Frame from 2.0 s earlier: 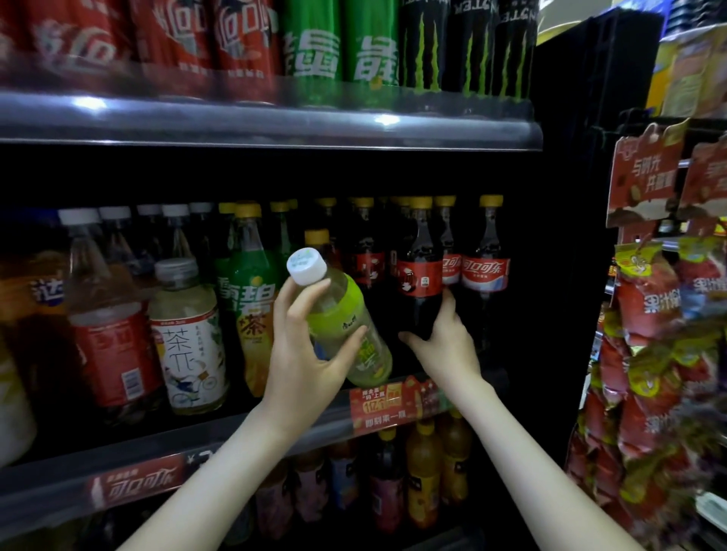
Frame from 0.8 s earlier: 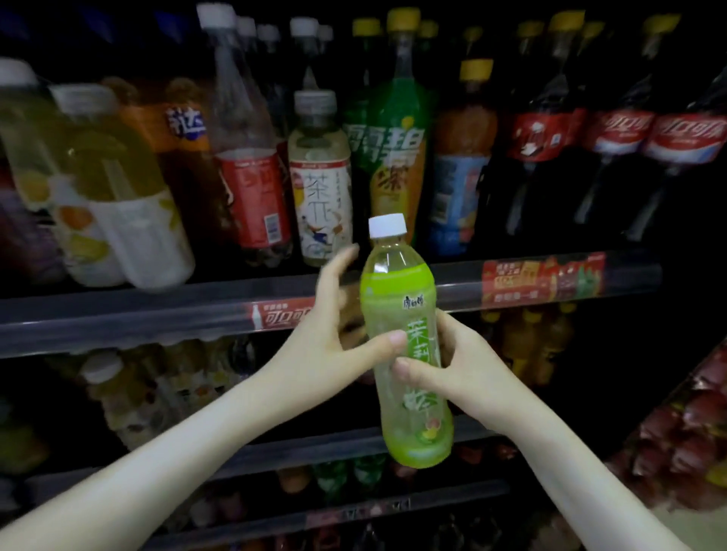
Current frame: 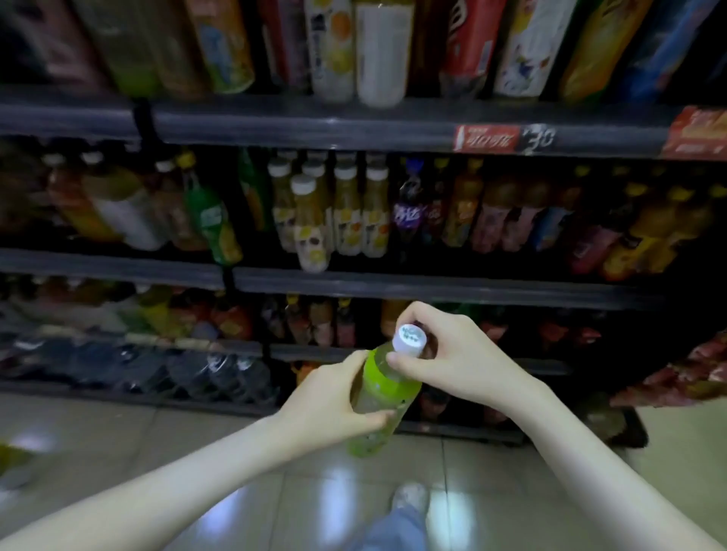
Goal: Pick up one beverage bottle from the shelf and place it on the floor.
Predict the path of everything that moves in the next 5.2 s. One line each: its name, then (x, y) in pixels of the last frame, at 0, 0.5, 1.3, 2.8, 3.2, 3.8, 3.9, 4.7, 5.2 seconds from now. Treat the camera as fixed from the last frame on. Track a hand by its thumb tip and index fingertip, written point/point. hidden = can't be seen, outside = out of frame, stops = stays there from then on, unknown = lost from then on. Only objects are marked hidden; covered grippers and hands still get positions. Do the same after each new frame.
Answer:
green tea bottle with white cap: (384, 392) (105, 465) outside outside hidden hidden hidden hidden hidden
peach juice bottle with pink label and black cap: (48, 40) (48, 40) (48, 40) (48, 40) (48, 40) (48, 40) (48, 40) outside (60, 9)
left hand: (395, 417)/(387, 358) (144, 473)/(148, 434) outside outside outside outside outside (59, 30)/outside (2, 59)/outside
right hand: (387, 357)/(403, 342) (149, 447)/(152, 430) outside outside outside outside outside outside outside

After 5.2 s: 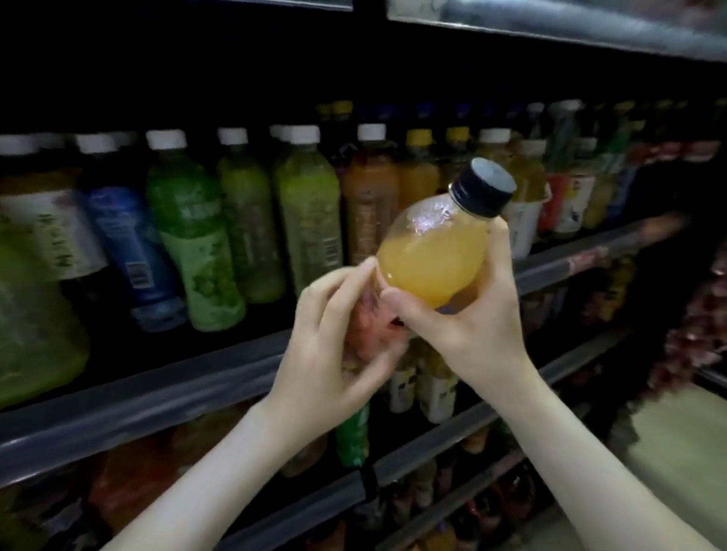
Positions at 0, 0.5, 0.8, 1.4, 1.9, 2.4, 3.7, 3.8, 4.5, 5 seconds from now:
peach juice bottle with pink label and black cap: (423, 267) (634, 315) (666, 366) (598, 336) (557, 315) (548, 316) (559, 315) stops
grape Fanta bottle with blue cap: (508, 331) (508, 331) (508, 331) (508, 331) (508, 331) (508, 331) (562, 305) (580, 305) (618, 184) (646, 166)
left hand: (400, 333)/(368, 256) (548, 377)/(549, 332) (639, 405)/(599, 355) (602, 358)/(578, 333) (556, 345)/(533, 323) (527, 342)/(506, 339) (576, 322)/(545, 293) (588, 305)/(562, 278) (534, 201)/(515, 171) (540, 187)/(504, 158)
right hand: (383, 286)/(445, 207) (616, 311)/(639, 251) (647, 365)/(652, 318) (599, 345)/(597, 315) (554, 320)/(551, 308) (551, 323)/(540, 301) (568, 315)/(564, 286) (585, 310)/(570, 280) (628, 178)/(623, 156) (663, 160)/(640, 141)

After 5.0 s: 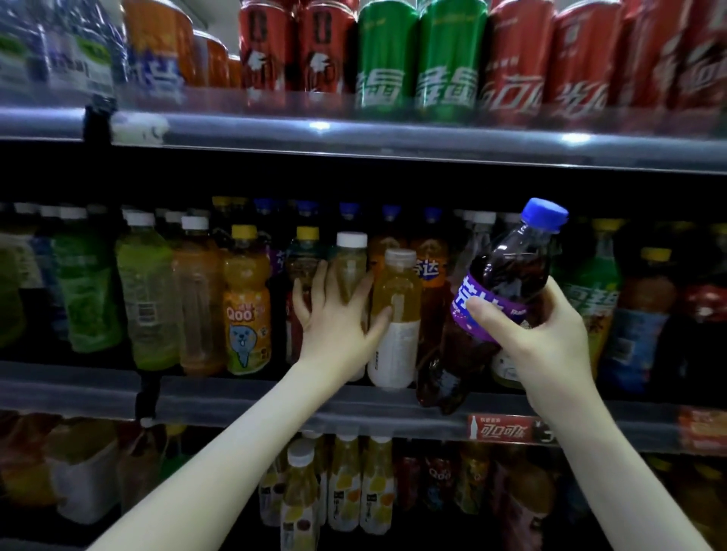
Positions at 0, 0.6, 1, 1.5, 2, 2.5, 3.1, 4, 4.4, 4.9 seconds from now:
grape Fanta bottle with blue cap: (491, 309) (406, 331) (357, 321) (292, 289) (242, 278) (242, 285) stops
Qoo orange juice bottle with yellow cap: (247, 302) (247, 302) (264, 286) (210, 330) (71, 295) (152, 360) outside (451, 505) (473, 491) (481, 494)
left hand: (388, 306)/(374, 265) (272, 316)/(254, 262) (287, 314)/(241, 252) (242, 345)/(207, 305) (91, 311)/(86, 266) (183, 376)/(155, 330) outside/(367, 510) outside/(327, 501) outside/(339, 502) outside/(297, 511)
right hand: (472, 304)/(485, 273) (394, 334)/(399, 300) (335, 327)/(358, 297) (247, 297)/(294, 265) (204, 267)/(255, 249) (200, 309)/(256, 263) outside/(365, 507) (436, 491)/(465, 475) (460, 526)/(491, 470) (401, 549)/(413, 484)

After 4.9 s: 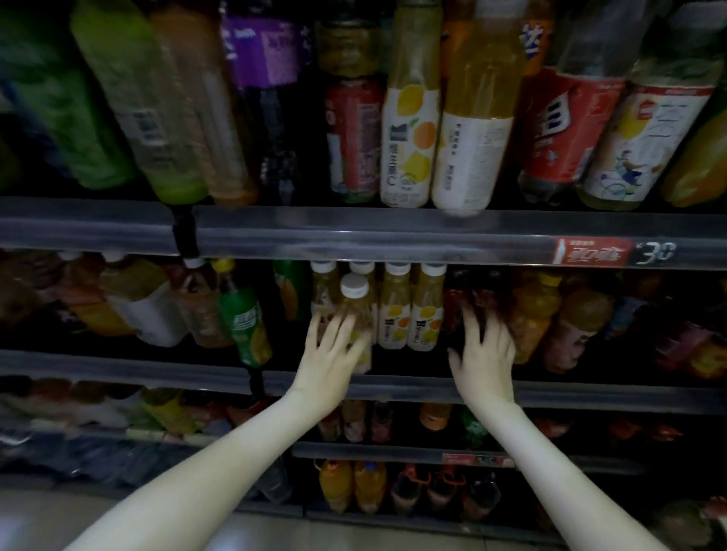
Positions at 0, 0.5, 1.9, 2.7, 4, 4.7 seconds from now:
green and yellow Sprite tea bottle: (699, 153) (699, 153) (699, 153) outside (292, 323) (282, 302)
left hand: (334, 372)/(354, 334) (234, 336)/(218, 292) (373, 108)/(373, 32) (628, 174)/(671, 81) (235, 334)/(217, 285) (264, 338)/(263, 291)
right hand: (452, 360)/(467, 311) (271, 352)/(276, 309) (424, 98)/(455, 21) outside (263, 335)/(299, 300) (283, 323)/(300, 279)

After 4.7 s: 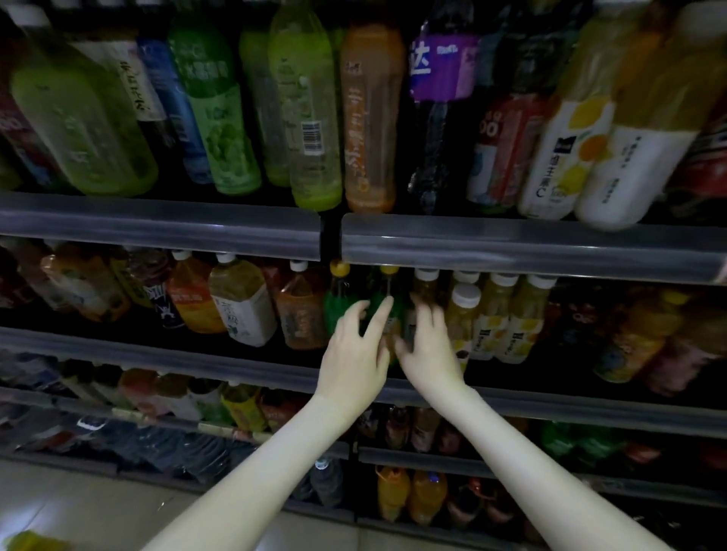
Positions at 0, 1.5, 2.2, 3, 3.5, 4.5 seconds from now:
green and yellow Sprite tea bottle: (387, 309) (392, 331) stops
left hand: (380, 344)/(386, 298) outside outside (719, 383)/outside (702, 398)/(717, 329) outside
right hand: (396, 330)/(412, 287) outside outside outside outside outside

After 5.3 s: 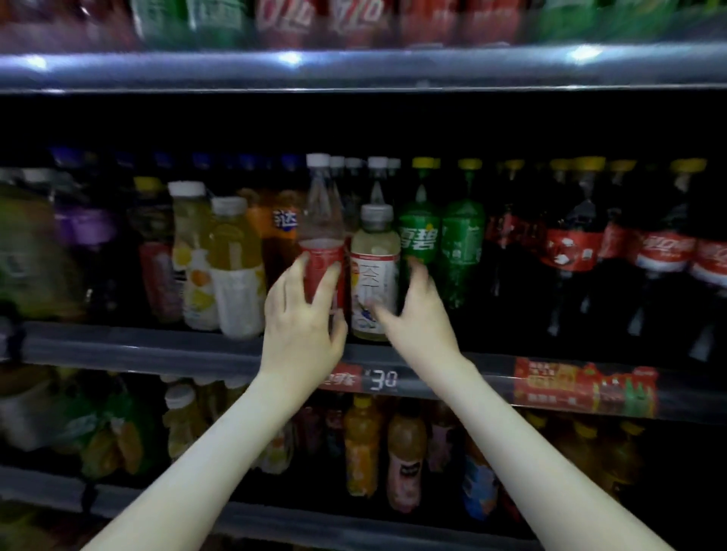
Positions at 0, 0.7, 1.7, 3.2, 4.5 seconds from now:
Tea π bottle with white illustrated label: (375, 274) (320, 292) outside outside outside
left hand: (333, 311)/(327, 266) (266, 397)/(252, 321) outside outside outside
right hand: (364, 294)/(403, 249) (276, 334)/(324, 285) outside outside outside

